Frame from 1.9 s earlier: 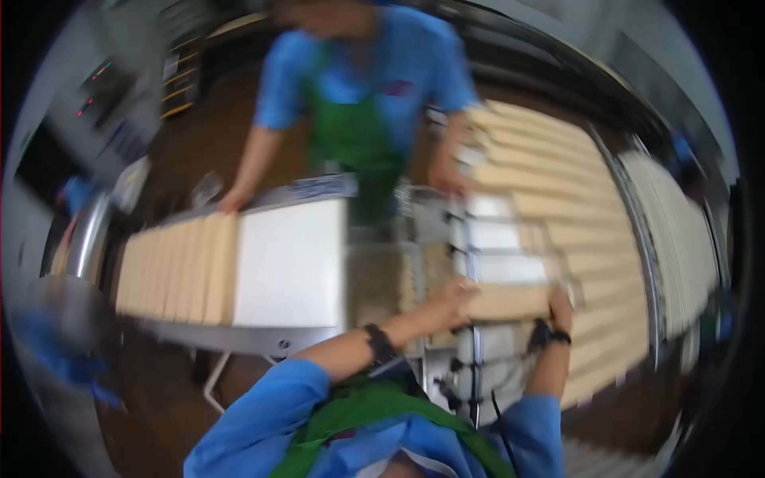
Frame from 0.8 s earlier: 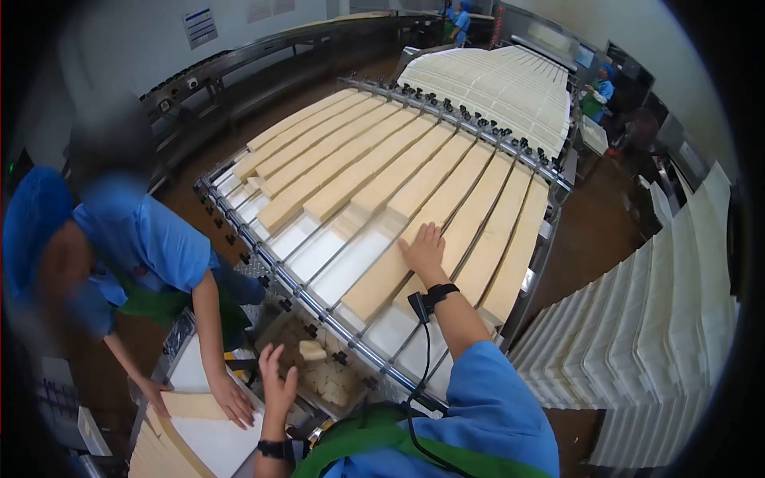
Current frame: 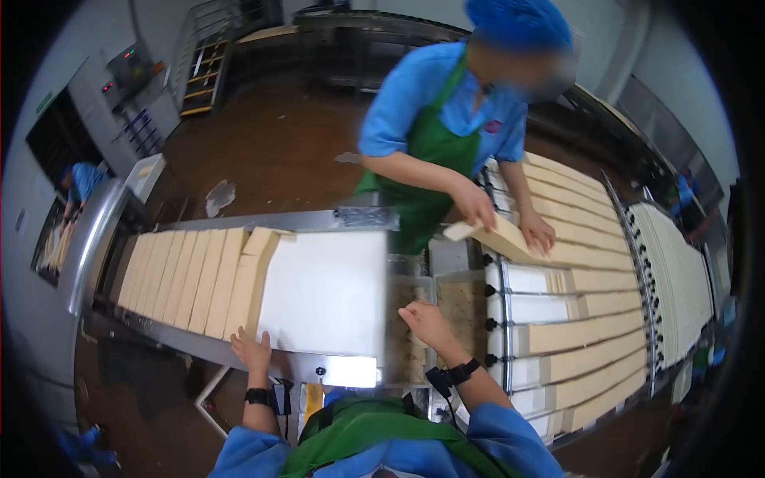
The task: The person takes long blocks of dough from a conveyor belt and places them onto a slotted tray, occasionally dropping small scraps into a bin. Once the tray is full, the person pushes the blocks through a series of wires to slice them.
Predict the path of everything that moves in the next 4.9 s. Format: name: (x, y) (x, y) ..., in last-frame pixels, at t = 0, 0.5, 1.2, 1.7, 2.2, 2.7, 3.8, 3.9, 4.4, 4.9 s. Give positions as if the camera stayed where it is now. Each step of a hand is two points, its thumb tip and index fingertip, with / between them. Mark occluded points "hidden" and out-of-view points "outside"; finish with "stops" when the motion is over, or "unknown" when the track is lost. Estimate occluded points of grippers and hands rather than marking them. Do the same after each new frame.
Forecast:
long beige dough block: (249, 287) (240, 279) (239, 281) (267, 289) (350, 295) (499, 306) (536, 309) (540, 308) (547, 307) (547, 307)
small dough scrap: hidden hidden hidden hidden hidden hidden (474, 300) (454, 308) hidden hidden
left hand: (265, 335)/(239, 326) (256, 326)/(226, 312) (263, 322)/(236, 309) (269, 329)/(249, 309) (318, 324)/(307, 292) (453, 320)/(464, 285) (467, 307)/(476, 284) (443, 313)/(452, 290) (367, 366)/(374, 363) (366, 368)/(374, 367)
right hand: (402, 312)/(406, 314) (302, 279)/(313, 259) (244, 246)/(256, 225) (295, 249)/(322, 228) (411, 270)/(439, 269) (547, 294)/(554, 306) (558, 300)/(575, 303) (558, 306)/(573, 307) (533, 403)/(570, 393) (551, 392)/(582, 385)

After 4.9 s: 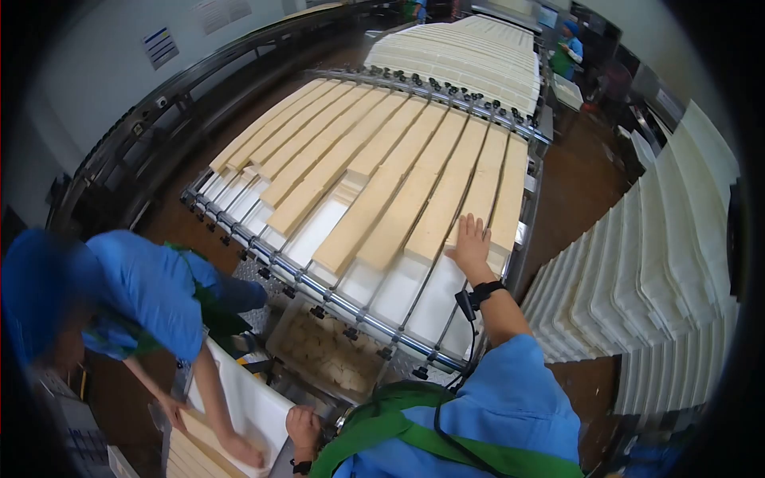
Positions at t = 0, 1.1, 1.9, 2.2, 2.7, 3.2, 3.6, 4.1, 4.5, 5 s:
long beige dough block: hidden (194, 467) (197, 450) (205, 406) (255, 283) (293, 242) (304, 233) (305, 227) (299, 232) (303, 194)
left hand: (311, 414)/(312, 409) (244, 477)/outside (243, 470)/(228, 474) (244, 444)/(222, 441) (248, 333)/(215, 315) (260, 287)/(245, 270) (272, 279)/(259, 261) (281, 274)/(268, 257) (285, 270)/(279, 249) (256, 345)/(240, 330)
right hand: (449, 254)/(464, 218) (222, 410)/(211, 396) (186, 415)/(181, 393) (208, 371)/(215, 343) (288, 224)/(314, 212) (330, 194)/(343, 190) (340, 190)/(349, 187) (347, 189)/(357, 181) (307, 212)/(314, 191) (291, 263)/(277, 244)

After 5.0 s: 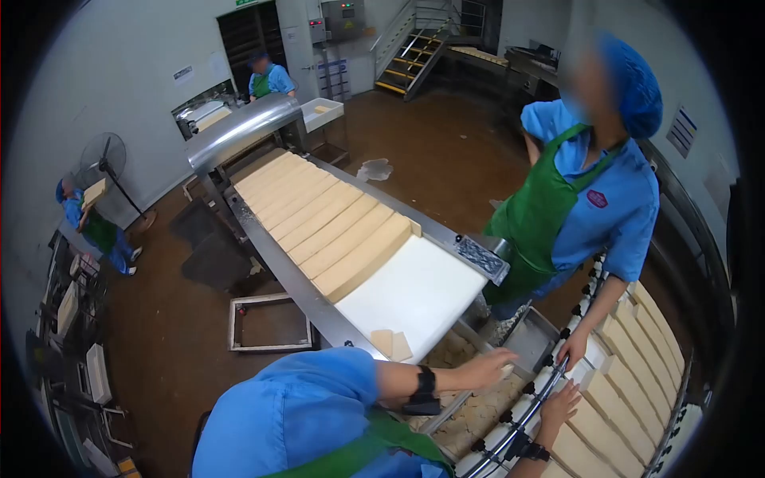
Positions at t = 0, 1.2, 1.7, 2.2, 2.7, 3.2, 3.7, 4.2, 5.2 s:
long beige dough block: (371, 261) (367, 259) (362, 262) (381, 268) (416, 308) outside outside outside outside
left hand: (499, 370)/(515, 355) (345, 304)/(335, 280) (346, 307)/(336, 283) (350, 307)/(347, 280) (377, 323)/(385, 294) (381, 469)/outside outside outside (443, 399)/(469, 391)
right hand: (553, 396)/(571, 381) (392, 230)/(412, 220) (388, 233)/(408, 223) (421, 255)/(452, 253) (476, 325)/(501, 344) outside outside outside outside

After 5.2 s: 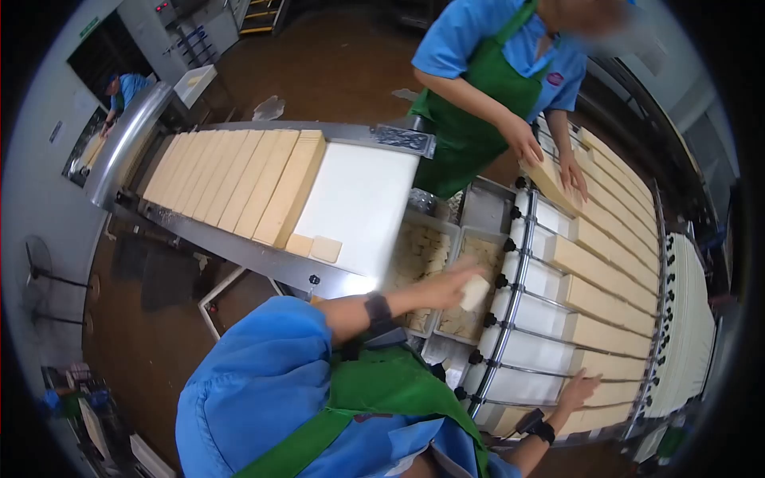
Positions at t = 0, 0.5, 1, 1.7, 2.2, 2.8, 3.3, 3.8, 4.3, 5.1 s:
long beige dough block: (568, 421) (550, 411) (550, 411) (550, 411) (550, 411) (550, 411) (550, 411) hidden hidden hidden
long beige dough block: (293, 191) (285, 187) (289, 186) (339, 201) (442, 261) (503, 393) (520, 390) (541, 392) hidden hidden
long beige dough block: (268, 183) (268, 183) (268, 183) (268, 183) (268, 183) (268, 183) (268, 183) (268, 183) (268, 183) (296, 195)
small dough scrap: hidden hidden hidden hidden hidden hidden (502, 398) (448, 273) hidden hidden
left hand: (461, 293)/(481, 276) (289, 238)/(263, 226) (293, 241)/(269, 229) (307, 247)/(292, 221) (382, 272)/(389, 229) (465, 398)/(493, 396) (495, 393)/(521, 393) (440, 277)/(449, 251) (300, 246)/(292, 238) (278, 243)/(261, 223)
right hand: (582, 369)/(601, 374) (441, 238)/(453, 216) (315, 162)/(330, 142) (364, 169)/(395, 158) (501, 264)/(531, 277) (565, 389)/(563, 394) (568, 388)/(579, 398) (549, 356)/(571, 355) (455, 269)/(460, 270) (297, 150)/(311, 134)

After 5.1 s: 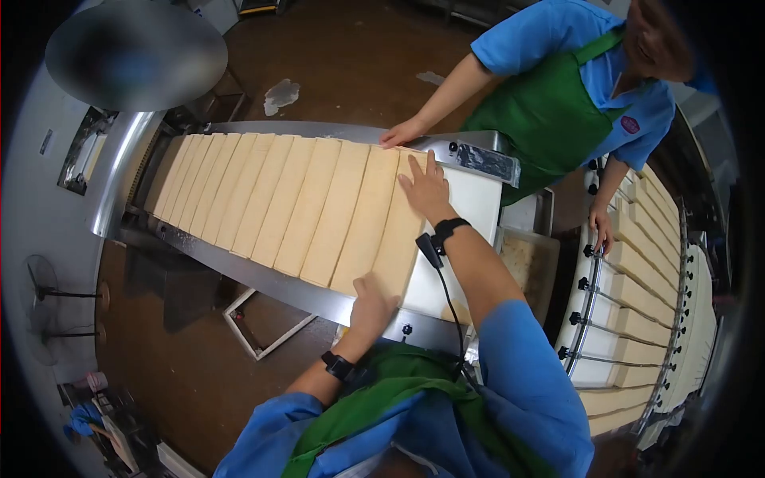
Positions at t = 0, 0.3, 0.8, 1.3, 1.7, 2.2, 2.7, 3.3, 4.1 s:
long beige dough block: (400, 233) (408, 233) (500, 270) (583, 378) (594, 381) (589, 374) (626, 379) (626, 379) hidden
long beige dough block: hidden hidden hidden hidden (360, 223) (360, 223) (360, 223) (369, 216) (431, 238)
left hand: (398, 299)/(370, 275) (402, 301)/(378, 274) (453, 306)/(457, 266) (565, 398)/(587, 377) (573, 393)/(591, 377) (577, 376)/(597, 368) (470, 297)/(466, 274) (365, 294)/(331, 269) (388, 297)/(367, 261)
right hand: (402, 181)/(414, 159) (414, 181)/(435, 162) (542, 249)/(568, 256) (613, 375)/(608, 381) (620, 374)/(616, 377) (615, 369)/(622, 378) (593, 329)/(606, 318) (421, 217)/(436, 191) (446, 187)/(480, 172)

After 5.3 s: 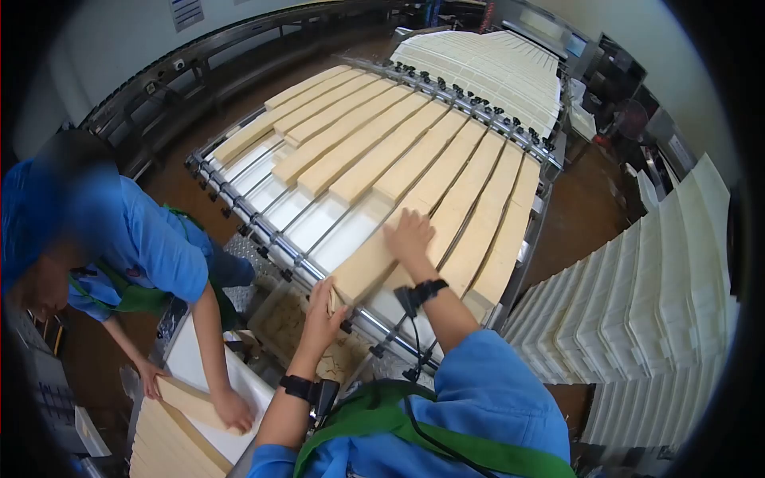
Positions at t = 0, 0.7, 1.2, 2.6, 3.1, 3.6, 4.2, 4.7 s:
long beige dough block: (371, 263) (379, 249) (386, 246) (386, 246) (385, 249) (385, 244) (381, 252) (386, 242)
small dough scrap: (332, 299) (287, 346) hidden hidden hidden hidden hidden hidden
left hand: (343, 309)/(329, 279) (278, 359)/(266, 341) (255, 414)/(253, 410) (285, 407)/(285, 403) (286, 408)/(286, 405) (305, 426)/(300, 418) stops
right hand: (385, 228)/(404, 213) (343, 300)/(337, 287) (344, 299)/(338, 288) (353, 292)/(346, 291) (352, 294)/(349, 290) (340, 302)/(346, 288) stops

